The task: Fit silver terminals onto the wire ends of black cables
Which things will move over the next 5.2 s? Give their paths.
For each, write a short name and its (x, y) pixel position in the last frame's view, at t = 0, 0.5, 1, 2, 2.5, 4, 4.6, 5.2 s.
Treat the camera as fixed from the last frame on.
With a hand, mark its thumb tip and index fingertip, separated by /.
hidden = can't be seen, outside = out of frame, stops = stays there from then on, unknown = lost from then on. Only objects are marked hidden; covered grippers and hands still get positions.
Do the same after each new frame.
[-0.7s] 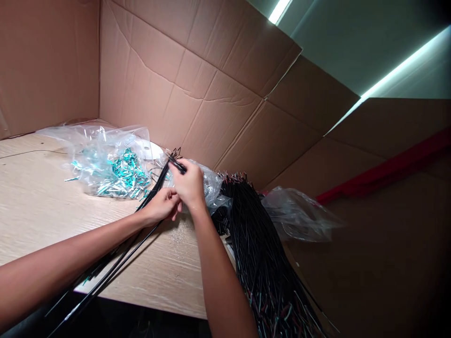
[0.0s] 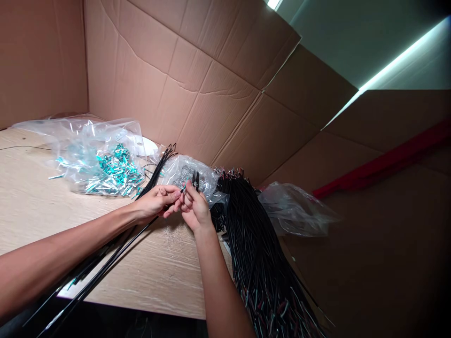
black tweezers: (195, 181) (197, 185) (198, 188) hidden hidden (242, 190) (235, 189) (151, 153)
left hand: (184, 192)/(180, 205) (184, 192)/(180, 201) (186, 191)/(182, 201) (180, 187)/(176, 197) (180, 188)/(172, 196) (181, 186)/(184, 194) (180, 184)/(174, 189) (176, 186)/(172, 196)

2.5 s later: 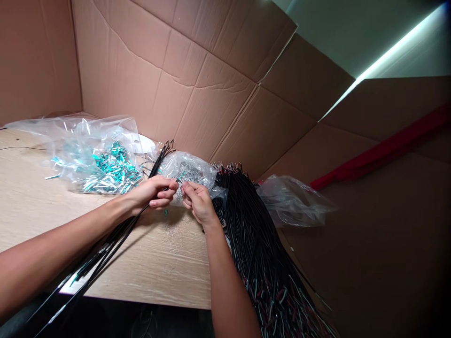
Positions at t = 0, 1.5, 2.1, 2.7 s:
black tweezers: hidden (240, 184) (233, 183) (148, 149)
left hand: (179, 183)/(171, 192) (179, 182)/(184, 189) (178, 180)/(173, 185) (175, 182)/(171, 192)
right hand: (183, 183)/(182, 194) (239, 181)/(235, 181) (232, 177)/(231, 177) (146, 148)/(144, 144)

